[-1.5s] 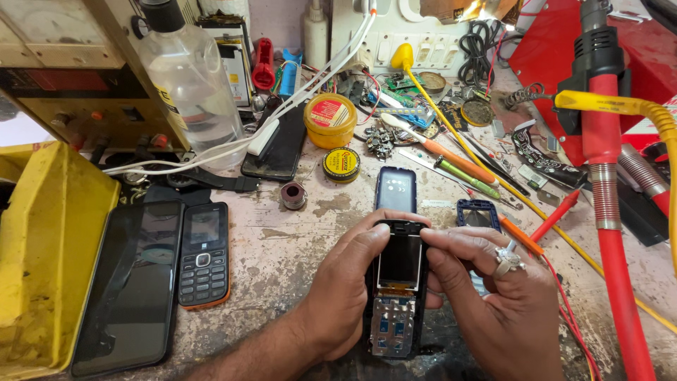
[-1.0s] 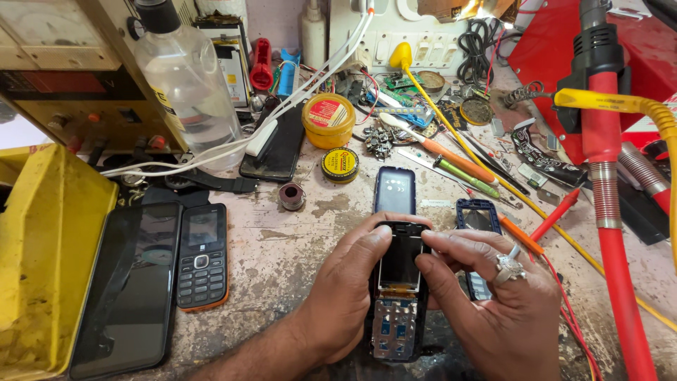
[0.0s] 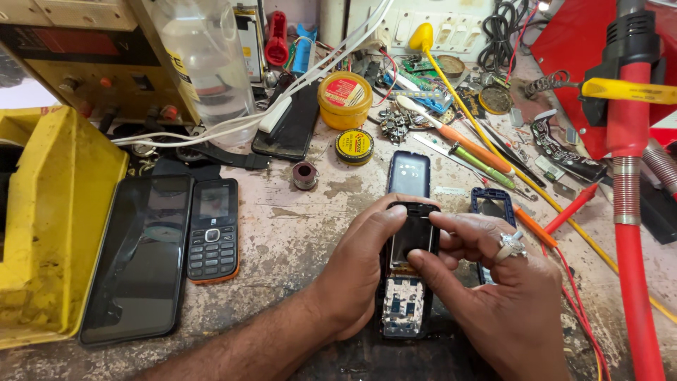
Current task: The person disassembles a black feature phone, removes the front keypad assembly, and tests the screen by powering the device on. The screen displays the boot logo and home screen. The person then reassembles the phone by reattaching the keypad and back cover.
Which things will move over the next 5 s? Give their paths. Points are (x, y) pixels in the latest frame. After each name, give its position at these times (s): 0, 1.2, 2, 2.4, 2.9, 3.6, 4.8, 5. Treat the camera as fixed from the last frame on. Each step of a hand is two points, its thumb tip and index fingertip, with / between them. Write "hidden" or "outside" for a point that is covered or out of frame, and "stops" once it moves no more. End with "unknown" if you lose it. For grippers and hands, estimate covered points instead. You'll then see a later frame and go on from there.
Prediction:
black feature phone body with exposed screen: (407, 271) (417, 275) (417, 269) (415, 266) (411, 267) (415, 267) (410, 253) (404, 248)
dark blue phone front cover: (494, 216) (494, 216) (494, 216) (494, 216) (494, 216) (494, 216) (494, 216) (499, 241)
grey rubber keypad: (488, 275) (488, 275) (488, 275) (488, 275) (488, 275) (488, 275) (488, 275) (505, 267)
left hand: (395, 213)/(433, 212) (423, 238)/(447, 213) (422, 229)/(445, 210) (417, 226)/(436, 206) (414, 223)/(434, 206) (419, 224)/(437, 208) (410, 213)/(426, 188) (406, 210)/(418, 188)
right hand: (421, 263)/(438, 219) (432, 265)/(453, 224) (434, 268)/(458, 207) (435, 270)/(471, 211) (417, 282)/(417, 265) (431, 286)/(439, 264) (487, 284)/(529, 257) (477, 284)/(520, 258)

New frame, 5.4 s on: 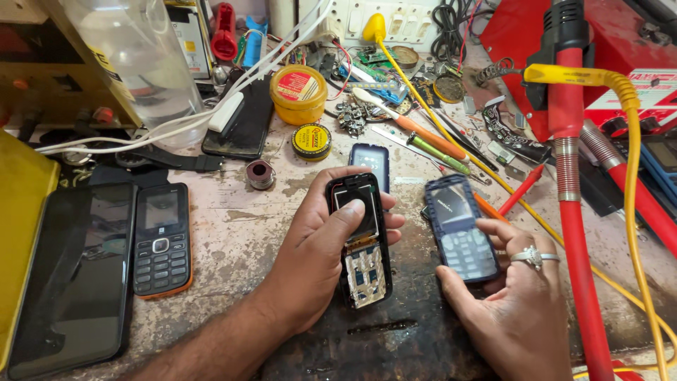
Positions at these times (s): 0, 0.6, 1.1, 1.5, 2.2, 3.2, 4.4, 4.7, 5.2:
black feature phone body with exposed screen: (361, 241) (363, 244) (347, 250) (352, 247) (348, 247) (343, 253) (340, 238) (351, 239) (364, 258)
dark blue phone front cover: (460, 230) (428, 233) (354, 239) (376, 238) (364, 240) (360, 241) (352, 227) (361, 228) (431, 215)
grey rubber keypad: (468, 253) hidden hidden hidden hidden hidden (413, 226) stops
left hand: (358, 201)/(368, 176) (357, 202)/(366, 167) (355, 196)/(365, 159) (359, 202)/(374, 160) (315, 176)/(373, 164) (313, 176)/(370, 160) (310, 167)/(339, 153) (317, 175)/(353, 164) (352, 211)/(363, 190)
right hand: (446, 270)/(486, 226) (448, 267)/(467, 232) (366, 312)/(378, 251) (377, 306)/(412, 243) (361, 300)/(398, 239) (349, 311)/(377, 253) (375, 281)/(388, 236) (377, 282)/(391, 236) (432, 243)/(453, 211)

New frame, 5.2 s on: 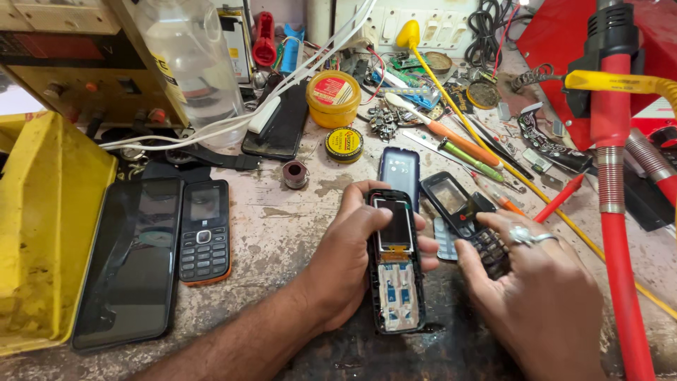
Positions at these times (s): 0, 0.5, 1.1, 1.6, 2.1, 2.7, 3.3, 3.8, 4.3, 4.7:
black feature phone body with exposed screen: (395, 259) (408, 265) (426, 252) (428, 243) (434, 248) (433, 269) (431, 279) (430, 287) (424, 282) (425, 278)
left hand: (384, 212)/(395, 192) (424, 240)/(426, 210) (426, 266)/(443, 213) (425, 259)/(453, 188) (427, 260)/(449, 220) (424, 268)/(448, 248) (424, 280)/(453, 264) (424, 290)/(451, 270) (413, 293)/(422, 254) (412, 309)/(437, 233)
right hand: (463, 248)/(486, 217) (409, 291)/(439, 204) (469, 259)/(472, 214) (484, 255)/(481, 217) (471, 263)/(485, 212) (476, 292)/(473, 240) (473, 301)/(464, 255) (471, 313)/(465, 268) (463, 310)/(457, 263) (463, 309)/(458, 264)

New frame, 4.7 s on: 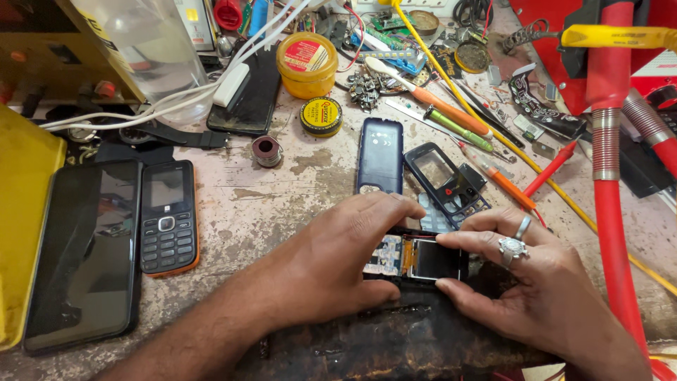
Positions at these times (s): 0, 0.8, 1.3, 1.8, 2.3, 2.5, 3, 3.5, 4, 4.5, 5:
blue phone back cover: (380, 160) (380, 160) (380, 145) stops
left hand: (394, 291)/(420, 210) (391, 295)/(414, 252) (394, 291)/(406, 247) (392, 300)/(404, 238) (393, 300)/(399, 241) (393, 299)/(400, 241) (392, 301)/(404, 254) (392, 300)/(403, 243) (391, 299)/(404, 251) (387, 300)/(400, 261) (393, 300)/(400, 261)

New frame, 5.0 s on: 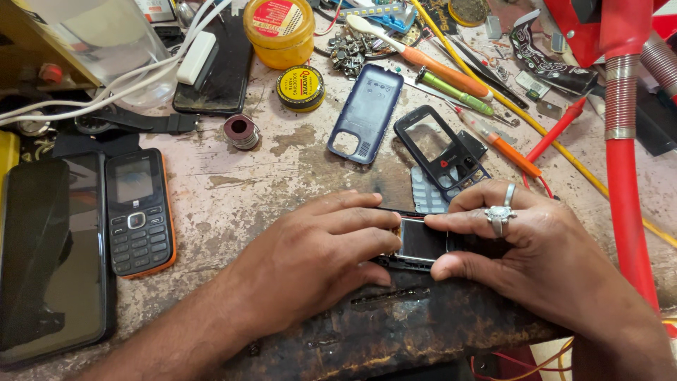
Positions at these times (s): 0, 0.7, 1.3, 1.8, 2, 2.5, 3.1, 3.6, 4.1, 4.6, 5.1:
black feature phone body with exposed screen: (404, 241) (399, 240) (408, 243) (406, 243) (405, 243) (399, 247) (401, 247) (402, 248) (402, 243) (395, 243) (391, 247)
left hand: (386, 287)/(392, 246) (386, 287)/(393, 227) (389, 289)/(400, 234) (391, 291)/(397, 229) (394, 288)/(399, 228) (386, 285)/(399, 229) (385, 286)/(401, 232) (389, 285)/(407, 234) (384, 284)/(399, 222) (384, 283)/(403, 205) (387, 287)/(402, 190)
right hand: (440, 270)/(434, 220) (442, 275)/(436, 224) (441, 273)/(435, 223) (444, 271)/(435, 227) (441, 271)/(434, 224) (440, 292)/(470, 196) (444, 287)/(471, 208) (444, 278)/(447, 226) (448, 277)/(446, 225) stops

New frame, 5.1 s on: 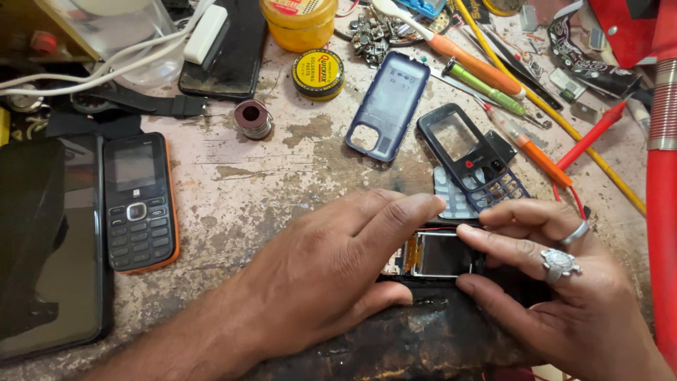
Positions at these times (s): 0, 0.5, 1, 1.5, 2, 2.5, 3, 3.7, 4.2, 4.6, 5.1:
black feature phone body with exposed screen: (413, 255) (412, 257) (404, 250) (398, 232) (391, 221) (398, 263) (407, 277) (395, 264) (385, 246) stops
left hand: (408, 300)/(435, 197) (408, 266)/(432, 204) (405, 281)/(428, 210) (405, 248)/(411, 213) (408, 230)/(415, 194) (406, 258)/(418, 239) (397, 259)/(416, 244) (378, 238)/(400, 195) (365, 200)/(372, 172) unknown
right hand: (470, 287)/(468, 233) (468, 288)/(464, 235) (452, 277)/(442, 234) (472, 265)/(491, 190) (455, 235)/(459, 197) (451, 250)/(444, 204) (464, 249)/(453, 192) (446, 232)/(446, 190) (466, 195)/(456, 179) (500, 198)/(493, 184) (477, 203)/(479, 186)

